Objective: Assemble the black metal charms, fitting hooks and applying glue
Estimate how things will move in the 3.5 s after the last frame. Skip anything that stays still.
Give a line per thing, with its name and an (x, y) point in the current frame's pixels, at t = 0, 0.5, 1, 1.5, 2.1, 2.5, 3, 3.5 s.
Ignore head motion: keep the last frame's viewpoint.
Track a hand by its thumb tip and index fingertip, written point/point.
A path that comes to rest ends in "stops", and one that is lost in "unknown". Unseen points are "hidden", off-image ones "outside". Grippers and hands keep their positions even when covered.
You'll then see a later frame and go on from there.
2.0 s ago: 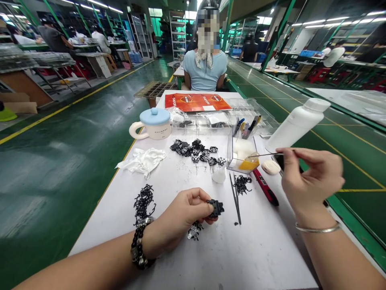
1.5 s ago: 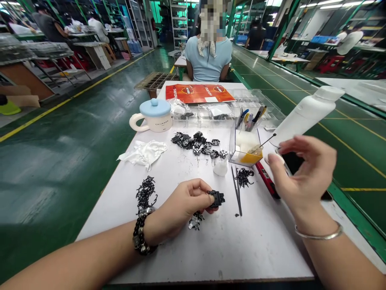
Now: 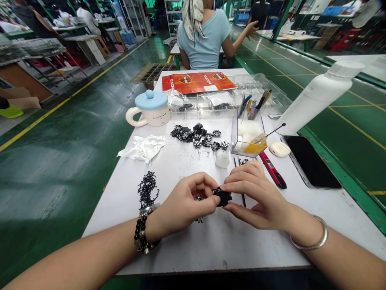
black metal charm: (222, 197) (223, 210) (227, 213) (242, 191) hidden hidden hidden hidden
small translucent glue bottle: (223, 158) (223, 158) (223, 158) (223, 158) (223, 158) (223, 158) (223, 158) (242, 154)
left hand: (222, 200)/(220, 194) (217, 214)/(231, 207) (225, 229)/(235, 199) (224, 218)/(225, 181) (205, 175)/(204, 163) (199, 163)/(201, 147) (193, 168)/(198, 154) (198, 174)/(202, 160)
right hand: (226, 205)/(224, 193) (235, 206)/(230, 210) (235, 216)/(234, 204) (253, 193)/(240, 187) unknown

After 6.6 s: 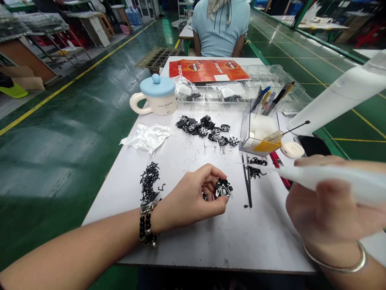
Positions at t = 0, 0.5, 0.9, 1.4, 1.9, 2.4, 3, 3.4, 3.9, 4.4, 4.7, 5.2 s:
black and silver metal charm: (223, 188) (216, 168) (212, 164) (212, 165) (220, 173) (225, 183) (233, 196) (228, 189) stops
small translucent glue bottle: (338, 180) (232, 152) stops
small silver charm piece: hidden hidden hidden hidden (237, 174) (235, 172) (237, 176) (237, 188) stops
left hand: (228, 201)/(226, 183) (222, 177)/(220, 160) (219, 171)/(215, 156) (220, 172)/(215, 157) (227, 184)/(224, 165) (232, 199)/(230, 174) (231, 211)/(240, 186) (230, 202)/(240, 179) (232, 201)/(237, 175) (232, 201)/(234, 176) stops
right hand: (324, 168)/(326, 172) (235, 165)/(245, 157) (216, 205)/(204, 206) (216, 205)/(213, 204) (238, 176)/(236, 175) (240, 175)/(240, 171) (236, 177)/(238, 173) (237, 193)/(241, 188) (236, 190)/(236, 187) (241, 189)/(237, 188) (242, 191)/(239, 192) (242, 193)/(240, 194)

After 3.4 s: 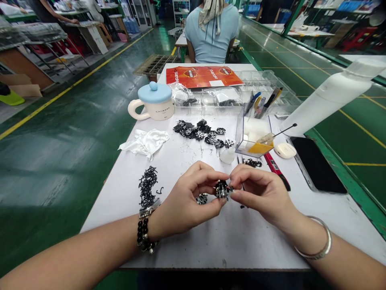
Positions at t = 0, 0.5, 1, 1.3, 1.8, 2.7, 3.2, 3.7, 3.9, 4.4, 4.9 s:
left hand: (225, 202)/(233, 180) (226, 201)/(230, 176) (227, 201)/(228, 178) (227, 203)/(228, 179) (228, 203)/(227, 180) (225, 202)/(228, 180) (228, 205)/(228, 180) (227, 210)/(225, 181) (226, 211)/(223, 181) (228, 211)/(222, 183) (223, 205)/(219, 174)
right hand: (231, 193)/(234, 188) (230, 190)/(230, 188) (234, 189)/(231, 188) (236, 191)/(232, 192) (236, 193)/(233, 194) (236, 194)/(233, 198) (232, 192)/(231, 197) (230, 189)/(229, 192) stops

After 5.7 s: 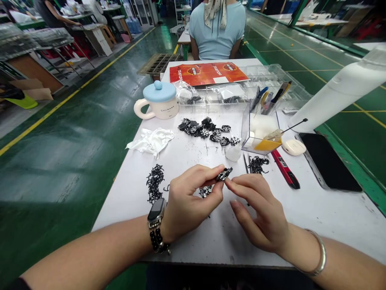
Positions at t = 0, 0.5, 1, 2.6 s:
thin black applicator stick: (289, 129) (289, 129) (289, 129) (267, 187)
left hand: (219, 185)/(230, 168) (217, 184)/(230, 172) (217, 187)/(236, 177) (224, 189)/(227, 165)
right hand: (237, 203)/(229, 183) (239, 201)/(226, 186) (304, 134)/(343, 102) (273, 193)/(295, 183)

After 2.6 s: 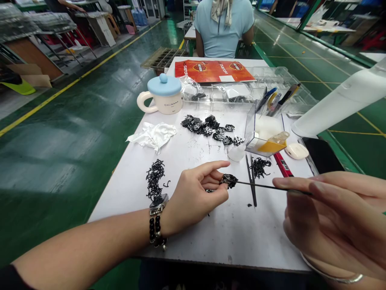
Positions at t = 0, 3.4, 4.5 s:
black and silver metal charm: (228, 180) (228, 181) (234, 186)
thin black applicator stick: (274, 188) (286, 130) (286, 130)
left hand: (227, 188)/(230, 164) (226, 185)/(230, 164) (235, 186)/(236, 170)
right hand: (278, 195)/(309, 185) (301, 135)/(318, 111) (235, 194)/(235, 178)

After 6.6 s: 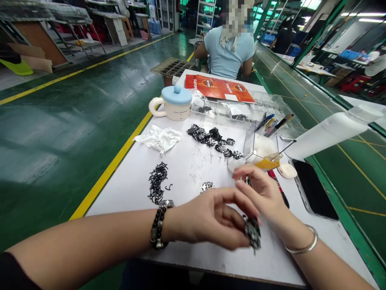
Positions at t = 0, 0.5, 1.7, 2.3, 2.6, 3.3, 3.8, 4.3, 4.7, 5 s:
black and silver metal charm: (253, 234) (265, 283) (246, 217) (245, 211) (246, 213) (247, 215) (248, 221) (250, 231) (251, 233) (251, 236)
small black hook: hidden (167, 188) (257, 202) (248, 201) (248, 202) hidden hidden hidden hidden hidden
left hand: (252, 250)/(256, 219) outside (249, 231)/(247, 204) (245, 222)/(246, 199) (245, 223)/(248, 200) (249, 229)/(247, 204) (251, 236)/(246, 212) (250, 246)/(257, 222) (252, 249)/(263, 223) (250, 251)/(262, 226)
right hand: (239, 182)/(236, 176) (173, 185)/(169, 187) (262, 200)/(266, 199) (251, 202)/(250, 202) (251, 204)/(251, 206) (250, 211)/(253, 207) (251, 220)/(242, 212) (258, 235)/(244, 224) (259, 237)/(246, 226) (256, 239)/(245, 228)

